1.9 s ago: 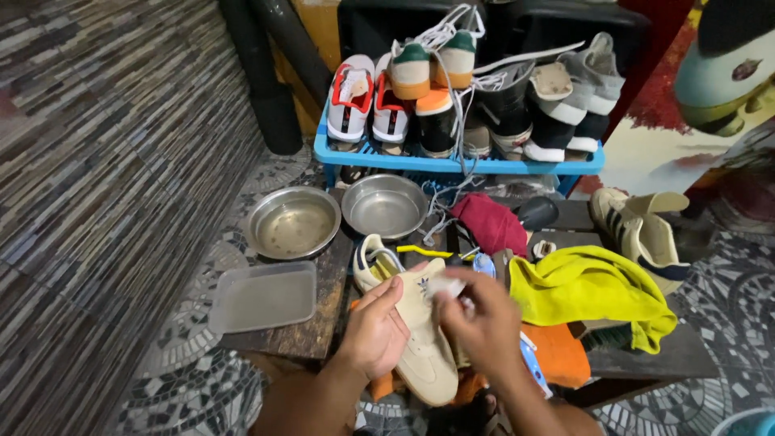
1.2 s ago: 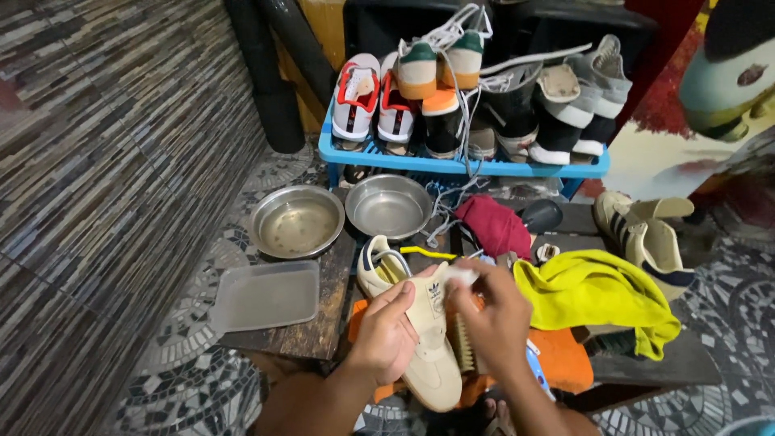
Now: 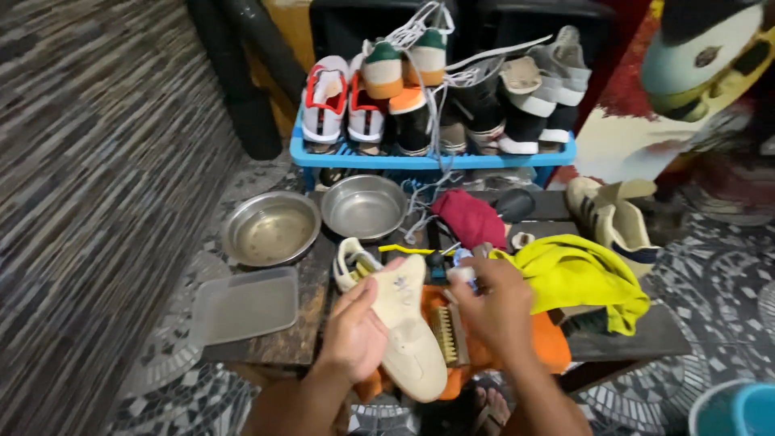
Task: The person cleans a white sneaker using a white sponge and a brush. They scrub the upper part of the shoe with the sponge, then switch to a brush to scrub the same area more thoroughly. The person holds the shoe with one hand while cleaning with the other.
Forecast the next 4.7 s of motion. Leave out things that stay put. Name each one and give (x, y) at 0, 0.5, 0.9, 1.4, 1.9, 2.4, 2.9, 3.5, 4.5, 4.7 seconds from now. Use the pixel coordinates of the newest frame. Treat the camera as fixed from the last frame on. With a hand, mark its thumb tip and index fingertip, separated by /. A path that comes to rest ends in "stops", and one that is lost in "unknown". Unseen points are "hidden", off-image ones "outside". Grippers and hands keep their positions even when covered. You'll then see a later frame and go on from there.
white sneaker: (397, 322) (402, 318) (402, 315) (400, 323) (387, 332) (382, 330) (373, 307) (367, 302) (378, 312) (380, 313)
white sponge: (461, 277) (587, 325) (648, 333) stops
wooden brush with yellow bristles: (449, 333) (449, 333) (449, 333) (449, 333) (446, 323) (445, 229) (362, 187) (359, 204) (368, 156) (387, 141)
left hand: (376, 282)/(401, 261) (373, 280)/(397, 256) (370, 279)/(392, 258) (379, 285)/(401, 266) (373, 304)/(386, 282) (354, 276)/(371, 266) (396, 302)/(399, 284) (389, 292)/(394, 281) (392, 288)/(391, 293) (394, 288)/(395, 288)
right hand: (455, 277)/(461, 263) (589, 310)/(607, 338) (672, 327)/(666, 337) (522, 341)/(511, 305) (449, 355)/(437, 292) (443, 256)/(432, 204) (369, 198)/(358, 185) (359, 213)/(355, 203) (361, 163)/(372, 137) (391, 129)/(376, 127)

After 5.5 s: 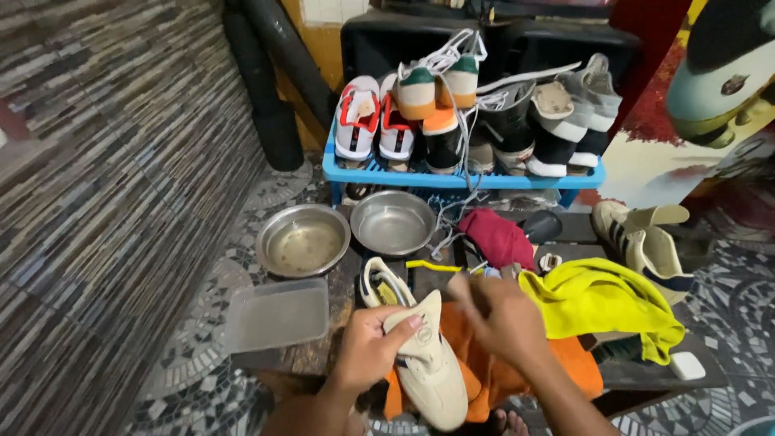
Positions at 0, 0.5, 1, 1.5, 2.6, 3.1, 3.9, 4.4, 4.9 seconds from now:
wooden brush with yellow bristles: (461, 291) (486, 294) (486, 292) (468, 314) (474, 336) stops
brush with white bristles: (511, 282) (511, 282) (511, 282) (511, 282) (511, 282) (519, 276) (568, 266) (554, 268) (551, 269)
left hand: (419, 318)/(426, 317) (432, 340)/(429, 305) (432, 329)/(429, 301) (432, 338)/(428, 302) (432, 343)/(431, 304) (419, 337)/(426, 303) (420, 327)/(431, 302) (420, 327)/(431, 302) (438, 338)/(431, 304)
right hand: (462, 299)/(468, 283) (496, 307)/(491, 272) (502, 305)/(494, 280) (468, 333)/(469, 299) (540, 321)/(517, 296) (522, 289)/(528, 298) (590, 268)/(565, 257) (540, 280)/(551, 273) (540, 267)/(543, 276)

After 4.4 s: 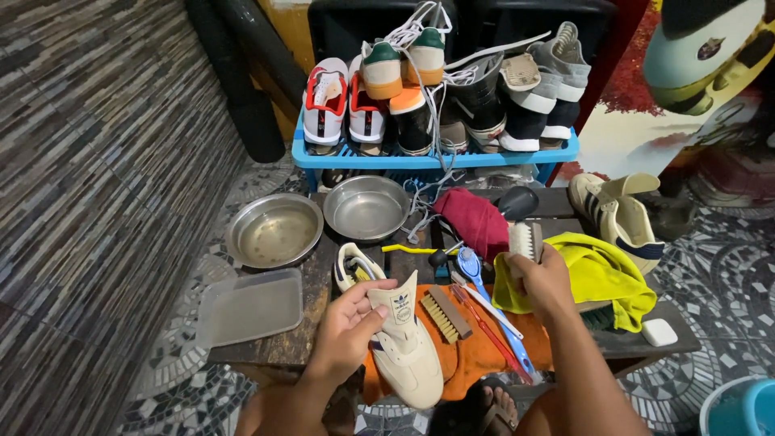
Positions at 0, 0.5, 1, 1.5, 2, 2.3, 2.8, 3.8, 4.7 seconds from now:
brush with white bristles: (524, 242) (521, 244) (423, 284) (388, 306) (375, 339) (442, 266) (453, 260) (398, 334) (525, 248)
left hand: (385, 309)/(398, 284) (405, 319)/(399, 286) (403, 306)/(397, 281) (406, 318)/(399, 281) (408, 334)/(405, 286) (398, 324)/(400, 287) (406, 335)/(406, 287) (370, 301)/(391, 309) (372, 297)/(396, 292)
right hand: (510, 256)/(522, 247) (509, 243)/(514, 251) (434, 299)/(429, 270) (413, 319)/(403, 328) (392, 320)/(389, 323) (455, 279)/(458, 253) (460, 281)/(468, 250) (409, 340)/(411, 328) (479, 262)/(482, 255)

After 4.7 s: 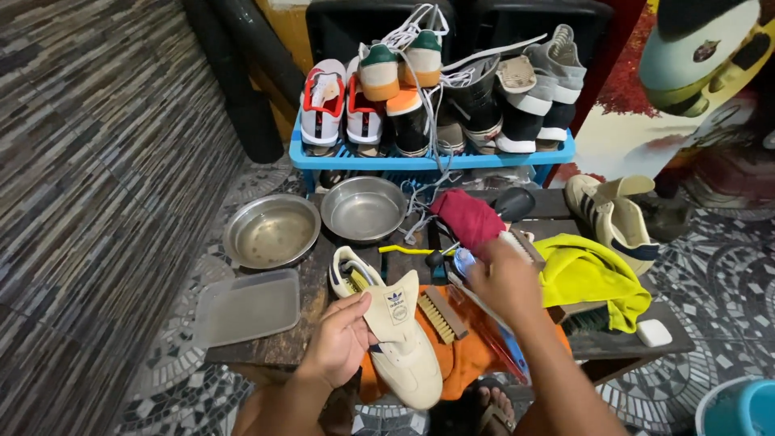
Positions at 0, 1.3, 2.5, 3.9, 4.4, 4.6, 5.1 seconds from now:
wooden brush with yellow bristles: (442, 315) (452, 284) (443, 270) (386, 326) (397, 304) (399, 307) (404, 300)
left hand: (368, 298)/(393, 293) (402, 326)/(399, 289) (404, 316)/(400, 284) (404, 324)/(407, 295) (408, 311)/(411, 292) (403, 315)/(405, 280) (404, 311)/(411, 286)
right hand: (475, 264)/(479, 257) (444, 297)/(450, 270) (454, 285)/(451, 251) (378, 330)/(376, 306) (395, 311)/(399, 274) (405, 322)/(401, 293) (401, 314)/(404, 285)

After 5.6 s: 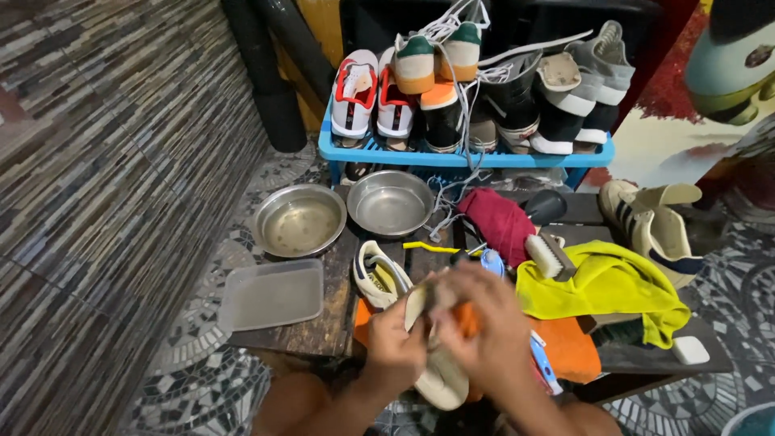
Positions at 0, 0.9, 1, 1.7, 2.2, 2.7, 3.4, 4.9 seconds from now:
wooden brush with yellow bristles: (438, 298) (415, 329) (440, 298) (451, 290) (428, 311) (460, 276) (452, 283) (473, 288)
right hand: (437, 311)/(442, 280) (410, 345)/(409, 309) (442, 310)/(444, 280) (452, 303)/(454, 276) (429, 323)/(421, 296) (462, 284)/(459, 262) (456, 294)/(454, 263) (476, 297)/(472, 272)

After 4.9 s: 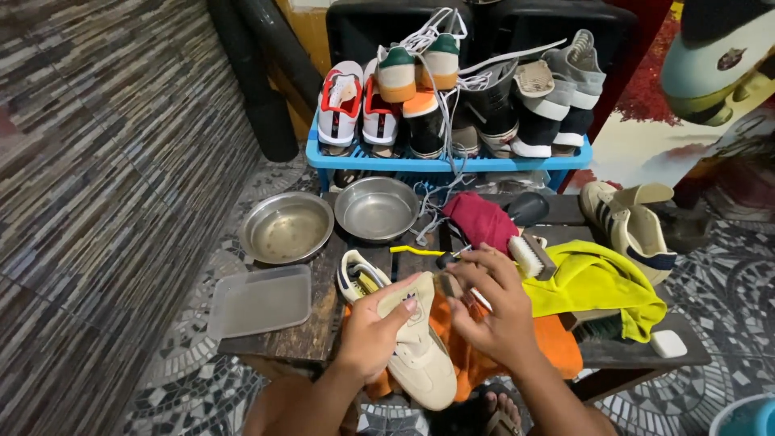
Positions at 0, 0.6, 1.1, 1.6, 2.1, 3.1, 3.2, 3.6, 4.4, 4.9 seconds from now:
wooden brush with yellow bristles: (451, 286) (447, 281) (412, 314) (435, 285) (417, 309) (452, 272) (436, 290) (439, 282) (433, 281) (406, 319)
left hand: (416, 301)/(419, 274) (413, 301)/(419, 274) (412, 312)/(419, 277) (414, 303)/(417, 274) (413, 300)/(417, 276) (407, 304)/(415, 276) (410, 303)/(417, 276) (411, 304)/(415, 276) (396, 314)/(420, 285) (383, 295)/(412, 278)
right hand: (453, 295)/(449, 271) (450, 294)/(448, 266) (426, 330)/(408, 302) (434, 298)/(436, 268) (420, 323)/(415, 303) (457, 286)/(459, 261) (439, 306)/(440, 275) (439, 294)/(435, 279) (433, 294)/(430, 266) (402, 341)/(403, 308)

